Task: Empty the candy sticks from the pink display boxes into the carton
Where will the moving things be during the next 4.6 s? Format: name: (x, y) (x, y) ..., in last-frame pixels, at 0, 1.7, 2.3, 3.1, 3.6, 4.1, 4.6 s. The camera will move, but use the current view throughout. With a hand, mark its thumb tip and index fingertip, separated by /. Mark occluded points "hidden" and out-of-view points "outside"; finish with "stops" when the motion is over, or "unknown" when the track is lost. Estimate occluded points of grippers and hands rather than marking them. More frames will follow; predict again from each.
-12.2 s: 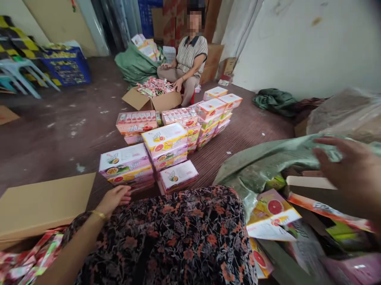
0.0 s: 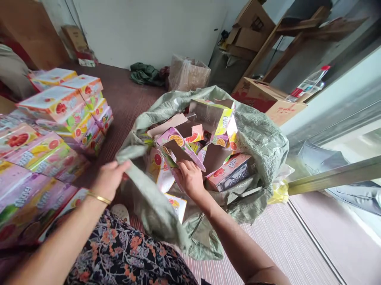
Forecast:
green woven sack: (205, 170) (196, 155) (187, 173) (182, 176) (183, 149) (177, 147) hidden
white and orange display box: (176, 207) (176, 207) (156, 196) (145, 151) (139, 102) (160, 121) (145, 127)
empty pink-purple display box: (180, 150) (171, 135) (173, 155) hidden hidden hidden hidden
left hand: (138, 170)/(135, 176) (111, 138)/(104, 146) (57, 156)/(61, 151) (16, 148)/(19, 139) (24, 125)/(39, 114) (69, 163)/(75, 164) unknown
right hand: (175, 169)/(176, 166) (171, 147)/(170, 133) (167, 201)/(166, 191) (180, 163)/(171, 149) (154, 107)/(149, 100) (148, 124)/(145, 116) (139, 139)/(136, 136)

